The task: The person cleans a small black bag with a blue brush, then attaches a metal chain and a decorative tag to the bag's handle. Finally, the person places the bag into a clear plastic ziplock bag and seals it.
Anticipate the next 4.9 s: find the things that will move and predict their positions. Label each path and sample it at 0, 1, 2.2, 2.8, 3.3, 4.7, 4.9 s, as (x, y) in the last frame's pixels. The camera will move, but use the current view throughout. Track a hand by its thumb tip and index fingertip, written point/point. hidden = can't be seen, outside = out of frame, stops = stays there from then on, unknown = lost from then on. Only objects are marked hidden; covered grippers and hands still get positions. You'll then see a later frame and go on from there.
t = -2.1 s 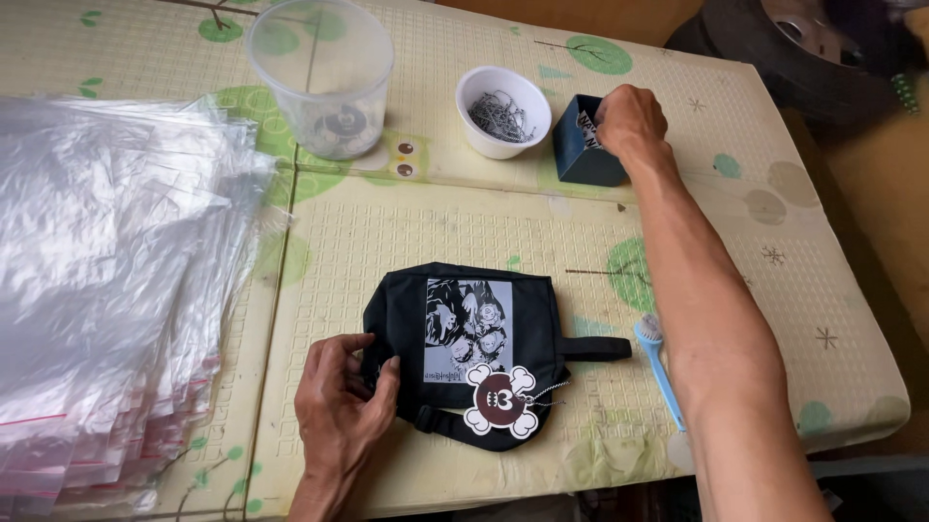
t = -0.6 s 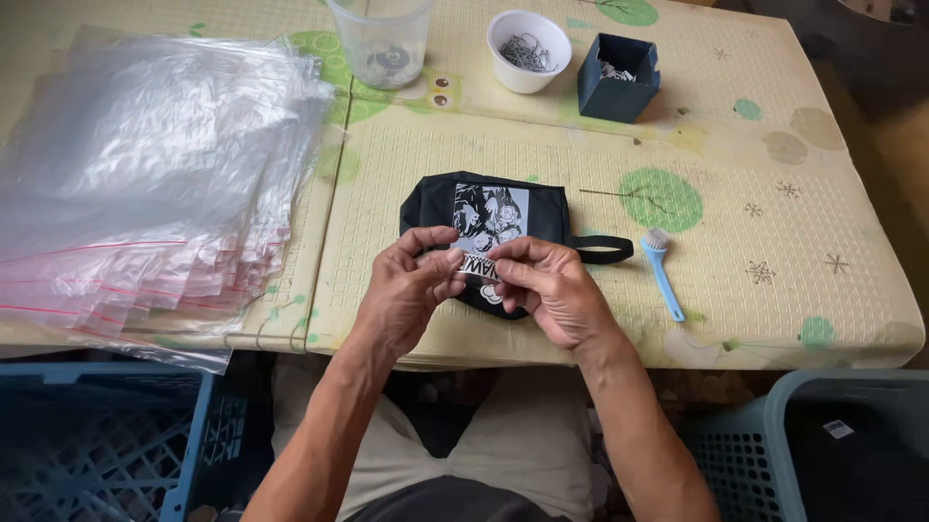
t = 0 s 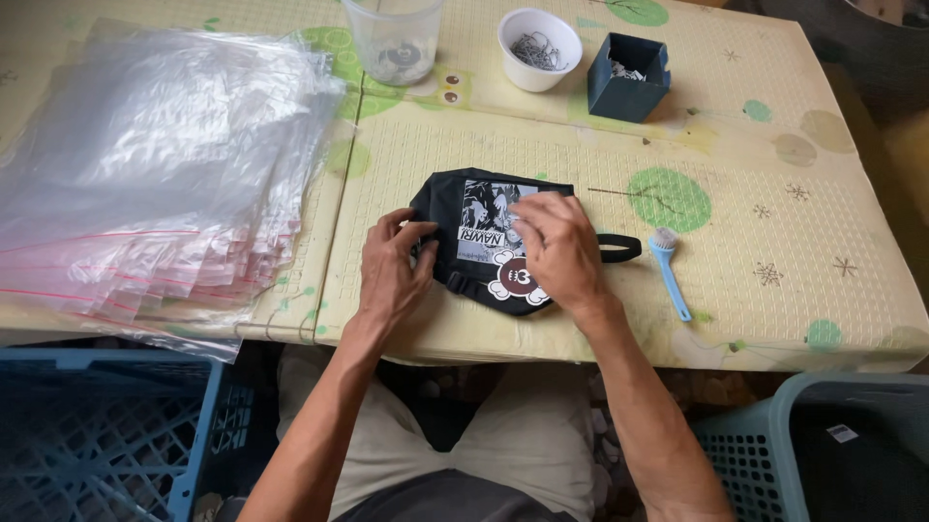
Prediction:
small black bag with printed panel and skull tag: (491, 236) (496, 233) (560, 254) (560, 245) (560, 245) (566, 261) (545, 252)
clear ziplock bag with red seal: hidden (163, 171) (413, 204) (410, 216) (411, 215) (425, 215) (428, 214)
left hand: (433, 241)/(433, 225) (143, 198)/(135, 186) (438, 257)/(430, 243) (430, 241)/(429, 232) (421, 238)/(420, 225) (469, 235)/(476, 229) (469, 232)/(476, 226)
right hand: (515, 217)/(510, 208) (549, 253)/(568, 230) (631, 270)/(637, 247) (553, 264)/(572, 235) (532, 265)/(550, 240) (639, 290)/(649, 275) (613, 278)/(623, 264)

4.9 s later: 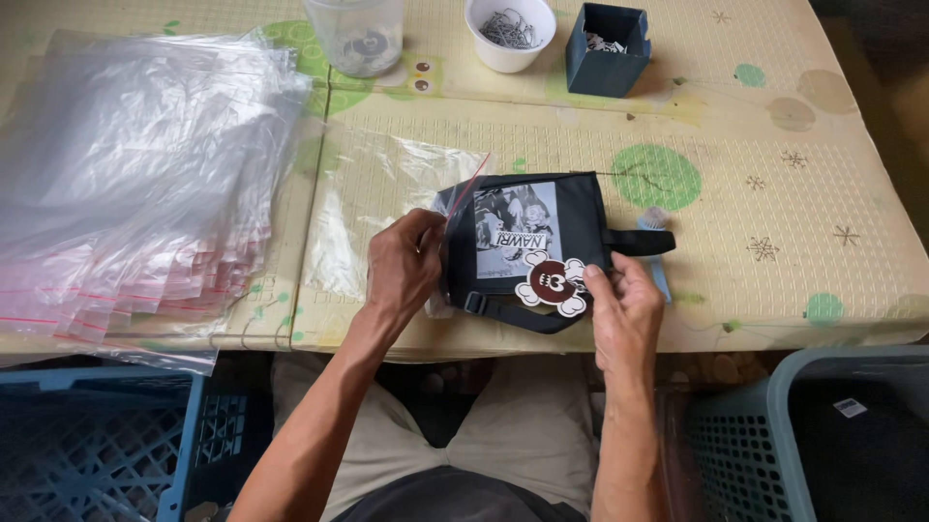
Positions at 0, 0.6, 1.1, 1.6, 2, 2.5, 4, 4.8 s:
small black bag with printed panel and skull tag: (520, 244) (435, 220) (464, 231) (388, 215) (367, 211) (405, 216) (391, 214) (391, 215)
clear ziplock bag with red seal: (395, 215) (375, 210) (426, 221) (402, 218) (393, 218) (429, 225) (413, 226) (415, 226)
left hand: (438, 230)/(446, 223) (447, 233)/(451, 223) (514, 254)/(512, 240) (411, 246)/(398, 231) (349, 269)/(328, 252) (403, 285)/(378, 258) (371, 286)/(338, 258) (374, 289)/(341, 259)
right hand: (592, 266)/(602, 251) (496, 254)/(512, 246) (536, 272)/(552, 261) (485, 217)/(468, 255) (465, 245)/(459, 240) (530, 215)/(527, 226) (507, 240)/(498, 243) (493, 241)/(485, 239)

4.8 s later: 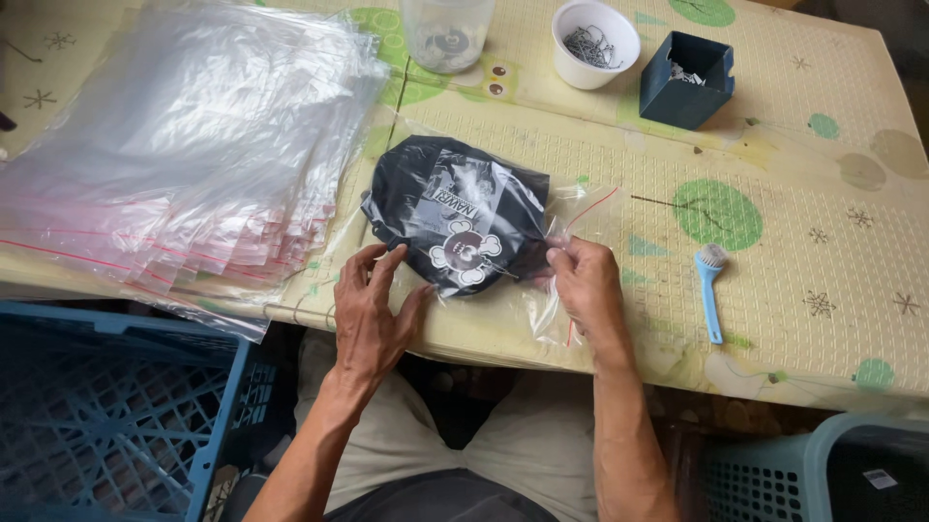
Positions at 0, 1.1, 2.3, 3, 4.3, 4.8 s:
clear ziplock bag with red seal: (479, 228) (482, 247) (480, 233) (483, 230) stops
left hand: (431, 284)/(404, 249) (552, 199)/(553, 188) (615, 185)/(612, 189) (621, 189)/(619, 189) (618, 184)/(609, 185) (619, 182)/(607, 183)
right hand: (551, 254)/(542, 250) (576, 263)/(594, 253) (614, 200)/(623, 197) (619, 201)/(613, 201) (605, 242)/(609, 238) (592, 322)/(604, 318)

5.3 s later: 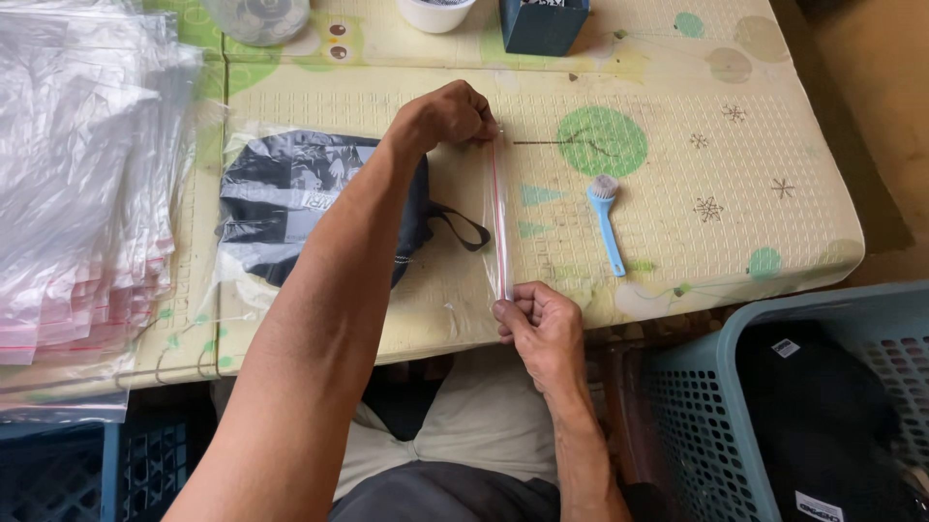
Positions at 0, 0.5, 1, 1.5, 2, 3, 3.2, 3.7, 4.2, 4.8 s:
left hand: (480, 134)/(491, 142) (494, 132)/(490, 136) (499, 132)/(492, 135) (497, 130)/(495, 137) (494, 131)/(495, 136) (496, 130)/(496, 135) (498, 128)/(496, 135) (495, 122)/(491, 127) (491, 126)/(494, 133) (497, 122)/(489, 132)
right hand: (497, 304)/(503, 299) (524, 253)/(542, 249) (495, 140)/(496, 147) (501, 163)/(499, 173) (498, 206)/(499, 218) (481, 195)/(479, 204) (488, 192)/(488, 202) (490, 140)/(484, 146) (485, 177)/(485, 183) (480, 161)/(483, 172)

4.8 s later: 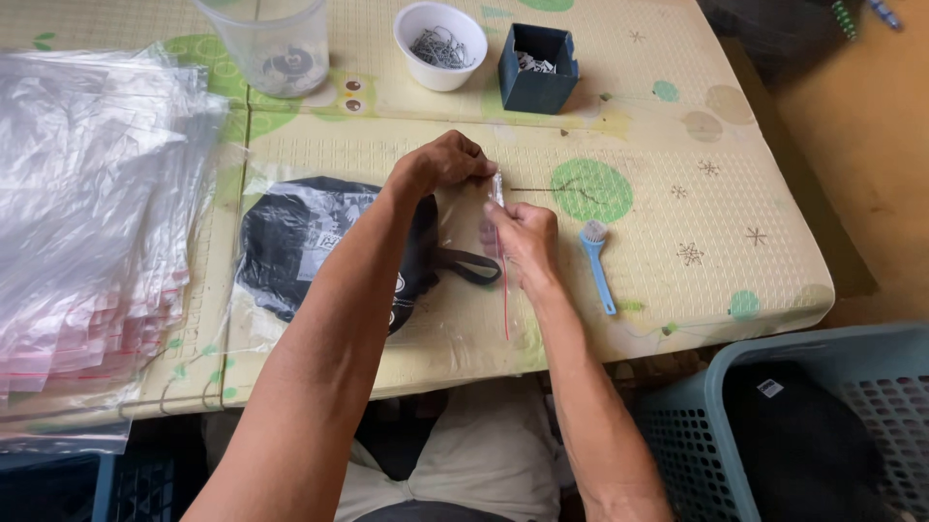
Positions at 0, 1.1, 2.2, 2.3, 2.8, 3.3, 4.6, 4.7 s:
right hand: (479, 207)/(481, 216) (487, 220)/(485, 227) (486, 247)/(495, 248) (488, 250)/(497, 253) (488, 278)/(499, 280) (499, 289)/(498, 291) (508, 336)/(508, 360) (509, 335)/(507, 358)

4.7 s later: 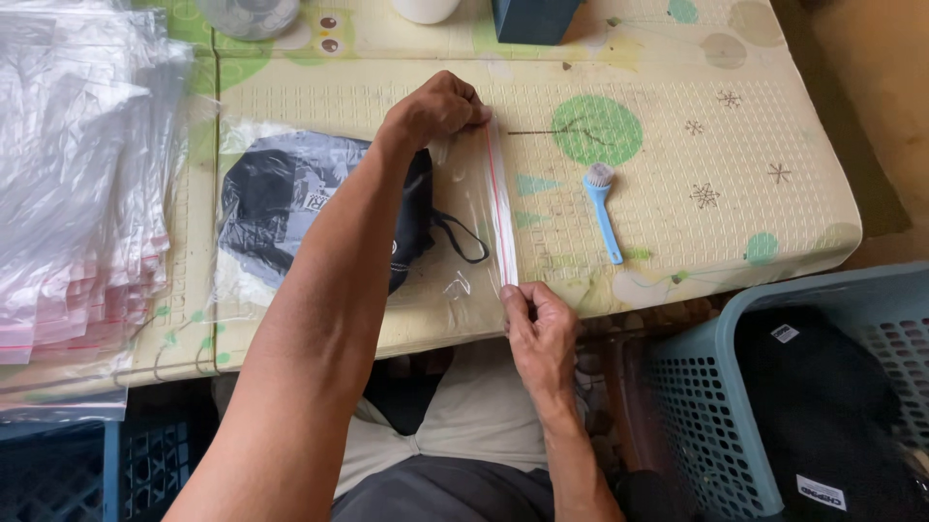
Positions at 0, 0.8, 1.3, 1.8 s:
right hand: (509, 288)/(508, 313) (486, 136)/(481, 144) (486, 130)/(485, 135) (491, 132)/(485, 134)

